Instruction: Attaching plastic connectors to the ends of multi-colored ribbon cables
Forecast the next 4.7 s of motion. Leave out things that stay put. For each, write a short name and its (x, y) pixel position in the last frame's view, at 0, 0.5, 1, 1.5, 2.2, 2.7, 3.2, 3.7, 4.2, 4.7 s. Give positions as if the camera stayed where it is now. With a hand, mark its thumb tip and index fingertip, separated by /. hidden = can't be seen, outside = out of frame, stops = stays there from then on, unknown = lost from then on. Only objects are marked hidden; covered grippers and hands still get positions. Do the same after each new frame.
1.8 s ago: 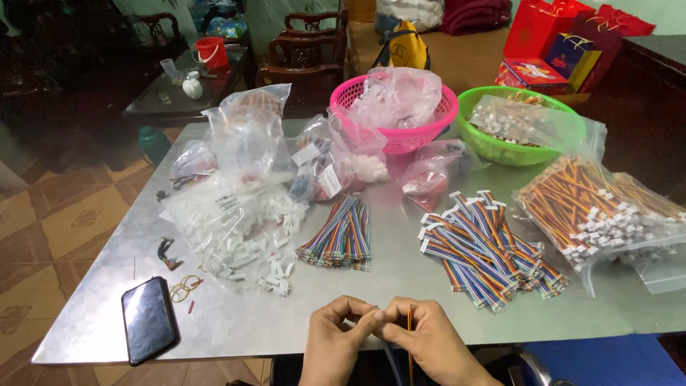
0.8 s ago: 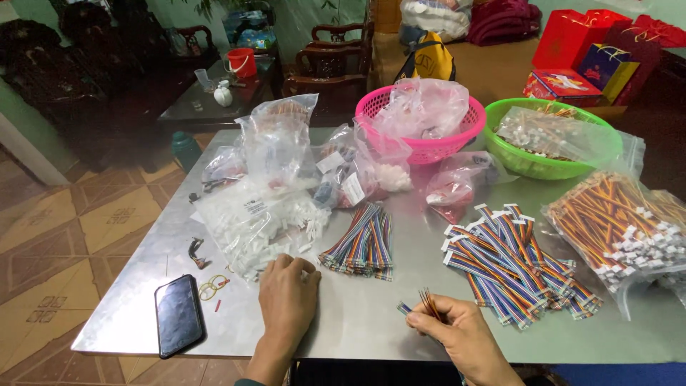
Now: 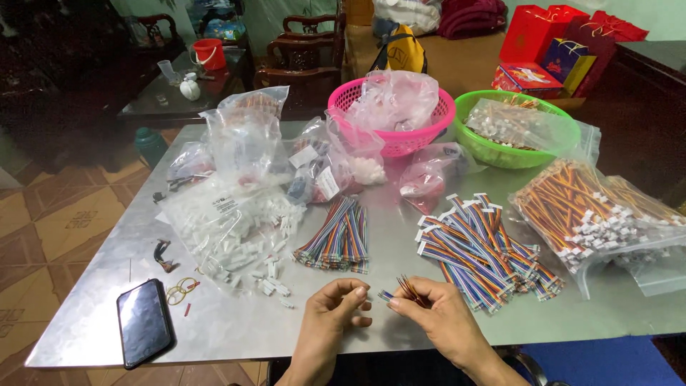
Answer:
white plastic connector: (364, 292) (367, 292) (372, 296) stops
left hand: (364, 290)/(366, 291) (367, 294)/(372, 279) (369, 293)/(377, 284) (371, 295)/(379, 285) (373, 300)/(381, 288) (372, 302)/(370, 291) (376, 306)/(377, 295) (377, 304)/(380, 295) (374, 302)/(375, 293) (374, 302)/(373, 288)
right hand: (391, 301)/(402, 315) (387, 304)/(388, 313) (384, 310)/(394, 319) (386, 309)/(395, 321) (386, 310)/(396, 327) (387, 313)/(398, 327) (392, 312)/(402, 324) (388, 314)/(396, 322) stops

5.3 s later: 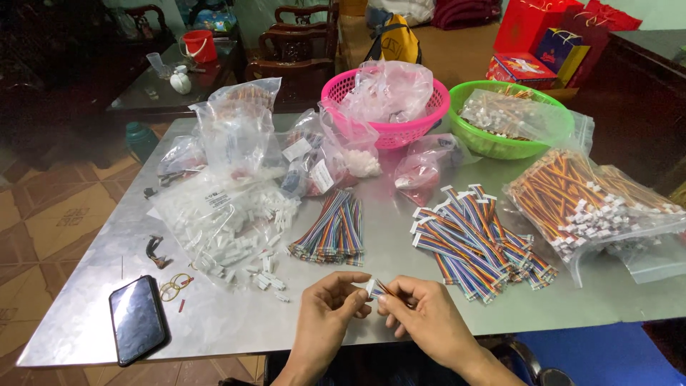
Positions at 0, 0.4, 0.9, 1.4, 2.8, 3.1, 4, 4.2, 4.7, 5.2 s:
multi-colored ribbon cable: (401, 301) (401, 302) (397, 303) (395, 305) (399, 295) (381, 286) (398, 340) (396, 350) (414, 337) (408, 346)
white plastic connector: (371, 286) (373, 290) (373, 287) (371, 290) (396, 237) (365, 220) (364, 297) (367, 305) (371, 298) (373, 296)
left hand: (368, 291)/(371, 281) (370, 295)/(374, 285) (369, 288)/(370, 302) (367, 289)/(365, 307) (408, 335)/(399, 344) (393, 320)/(382, 329) (389, 304)/(377, 283) (379, 299)/(377, 304) (373, 299)/(374, 300) (371, 295)/(375, 290)
right hand: (380, 298)/(386, 317) (380, 300)/(383, 317) (376, 300)/(377, 315) (374, 300)/(375, 309) (405, 274)/(397, 278) (381, 310)/(386, 317) (381, 304)/(395, 317) (378, 313)/(391, 323) (388, 298)/(393, 309) (385, 302)/(383, 314)

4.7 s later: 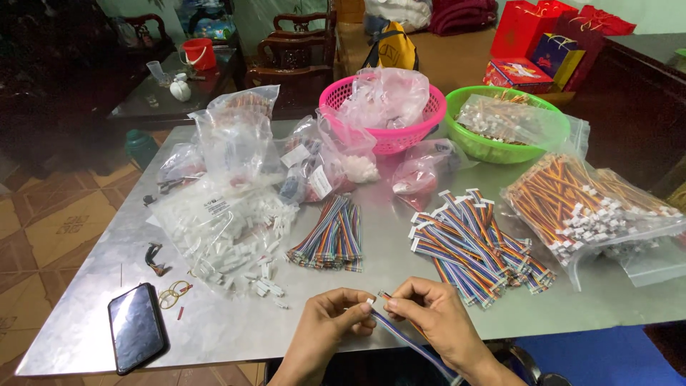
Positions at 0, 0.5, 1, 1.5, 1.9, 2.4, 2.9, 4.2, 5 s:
multi-colored ribbon cable: (413, 342) (406, 352) (405, 352) (400, 350) (400, 350) (409, 349) (409, 350) (393, 320) (399, 318)

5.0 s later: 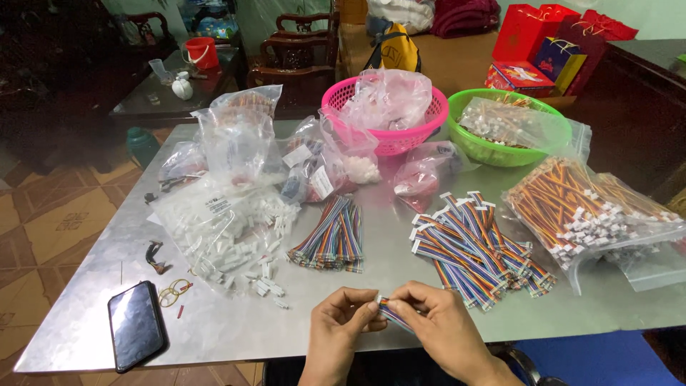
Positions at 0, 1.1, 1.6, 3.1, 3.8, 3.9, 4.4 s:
multi-colored ribbon cable: (400, 320) (417, 344) (411, 347) (412, 352) (407, 362) (402, 363) (397, 360)
white plastic connector: (378, 300) (372, 298) (374, 301) (372, 306) (372, 313) stops
right hand: (389, 306)/(386, 314) (387, 308)/(388, 312) (386, 309)/(391, 319) (384, 318)/(389, 321) (383, 329)/(394, 331) (382, 327)/(391, 331) (382, 325)/(388, 332)

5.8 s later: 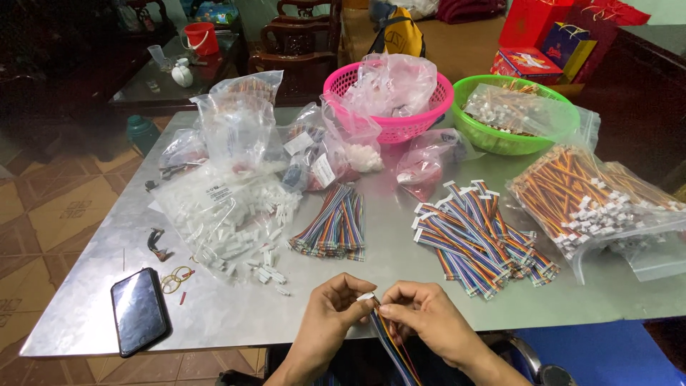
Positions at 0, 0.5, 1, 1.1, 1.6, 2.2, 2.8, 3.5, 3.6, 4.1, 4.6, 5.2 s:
multi-colored ribbon cable: (394, 345) (395, 344) (404, 341) (408, 340) (392, 310) (415, 302) (459, 254) stops
white plastic connector: (366, 297) (368, 298) (368, 297) (368, 294) (371, 290) (374, 268) (435, 214) stops
multi-colored ribbon cable: hidden hidden hidden hidden hidden hidden (344, 205) (350, 215) (347, 227) (394, 280) (356, 267) (375, 286)
left hand: (374, 300)/(375, 293) (372, 302)/(377, 294) (376, 299)/(375, 291) (376, 300)/(374, 289) (369, 292)/(369, 281) (366, 275)/(359, 258) (346, 223)/(343, 232) (348, 232)/(345, 217) (354, 248)/(347, 232) (402, 337)/(375, 319) (369, 307)/(366, 311) (373, 313)/(364, 322)
right hand: (377, 310)/(381, 317) (379, 311)/(385, 321) (378, 305)/(386, 316) (380, 302)/(386, 314) (376, 304)/(372, 301) (409, 299)/(404, 295) (422, 300)/(419, 286) (431, 288)/(432, 272) (429, 292)/(429, 272) (380, 287)/(392, 303) (377, 294)/(371, 298) (377, 303)/(373, 306)

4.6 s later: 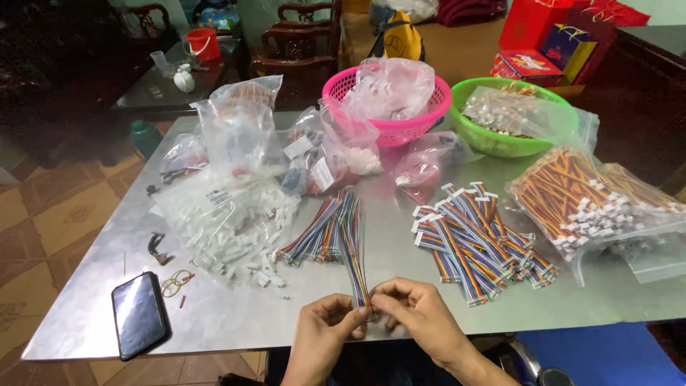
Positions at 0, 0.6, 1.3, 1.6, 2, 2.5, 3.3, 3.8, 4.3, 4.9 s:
multi-colored ribbon cable: (355, 270) (373, 289) (401, 305) (415, 314) (395, 347) (387, 311) (397, 297) stops
white plastic connector: hidden hidden hidden hidden hidden hidden (300, 289) (359, 287) (362, 291) (364, 291)
left hand: (368, 311)/(365, 315) (371, 316)/(362, 326) (393, 349)/(384, 352) (393, 344)/(382, 328) (372, 312)/(370, 314) (361, 300)/(361, 307) (301, 296)/(300, 294) (362, 292)/(360, 287) (360, 289)/(365, 283) (362, 289)/(366, 285)
right hand: (375, 298)/(369, 302) (376, 306)/(372, 309) (387, 290)/(385, 293) (401, 284)/(405, 290) (366, 330)/(374, 340) (366, 309)/(375, 322) (377, 296)/(392, 311) (379, 297)/(380, 306) stops

